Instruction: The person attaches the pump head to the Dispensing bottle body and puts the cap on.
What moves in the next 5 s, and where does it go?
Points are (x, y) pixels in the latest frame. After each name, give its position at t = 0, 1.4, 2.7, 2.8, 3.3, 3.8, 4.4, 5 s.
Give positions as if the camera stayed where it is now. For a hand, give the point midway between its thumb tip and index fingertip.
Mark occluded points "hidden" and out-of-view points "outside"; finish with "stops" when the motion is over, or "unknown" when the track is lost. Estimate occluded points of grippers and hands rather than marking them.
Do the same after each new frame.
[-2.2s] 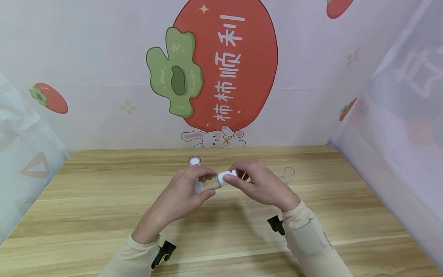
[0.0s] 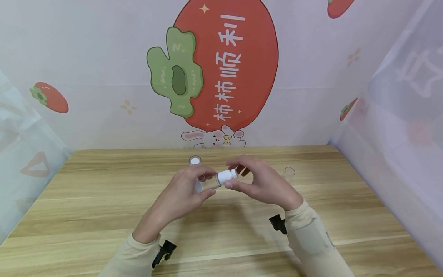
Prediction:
right hand: (223, 179) (222, 183) (233, 177) (236, 175) (259, 164) (273, 162) (281, 166) (282, 171)

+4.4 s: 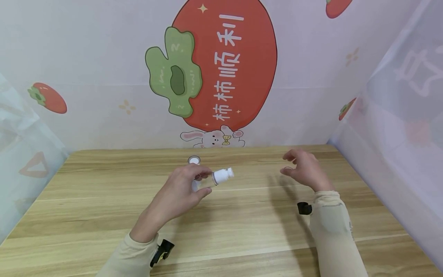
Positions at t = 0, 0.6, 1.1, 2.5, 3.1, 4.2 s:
clear plastic cap: (287, 174) (287, 174) (287, 173) (290, 162) (283, 160) (259, 165)
right hand: (280, 166) (281, 171) (280, 174) (279, 165) (274, 164) (258, 166)

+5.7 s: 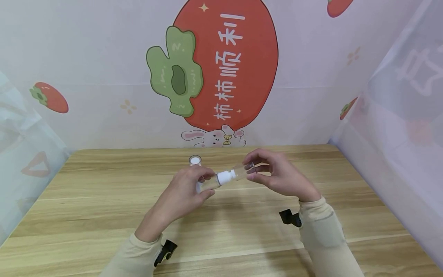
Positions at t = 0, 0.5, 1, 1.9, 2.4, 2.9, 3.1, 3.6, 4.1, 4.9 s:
clear dispensing bottle body: (208, 183) (208, 184) (209, 184) (210, 184) (211, 183) (212, 182) (212, 182) (211, 181) (209, 180) (178, 163)
white pump head: (226, 177) (227, 177) (228, 178) (229, 178) (230, 177) (230, 176) (231, 175) (230, 174) (227, 172) (188, 148)
clear plastic cap: (243, 170) (239, 172) (237, 174) (232, 176) (232, 176) (233, 175) (233, 175) (231, 173) (229, 171) (189, 145)
left hand: (212, 187) (212, 187) (213, 187) (214, 188) (216, 186) (218, 185) (217, 184) (217, 182) (214, 182) (181, 161)
right hand: (242, 173) (239, 174) (235, 176) (229, 180) (229, 180) (230, 179) (230, 178) (228, 176) (226, 172) (234, 167)

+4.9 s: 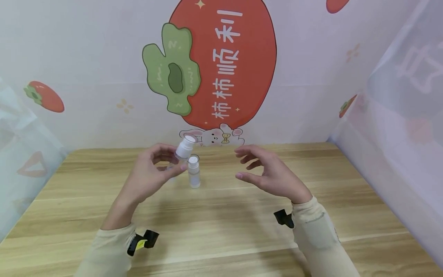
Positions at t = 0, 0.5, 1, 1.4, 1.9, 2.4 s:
clear dispensing bottle body: (175, 163) (169, 166) (169, 172) (169, 173) (170, 175) hidden
white pump head: (186, 147) (173, 145) (174, 151) (174, 153) (169, 156) hidden
clear plastic cap: (186, 145) (174, 142) (175, 149) (175, 151) (169, 154) hidden
left hand: (179, 161) (170, 158) (169, 163) stops

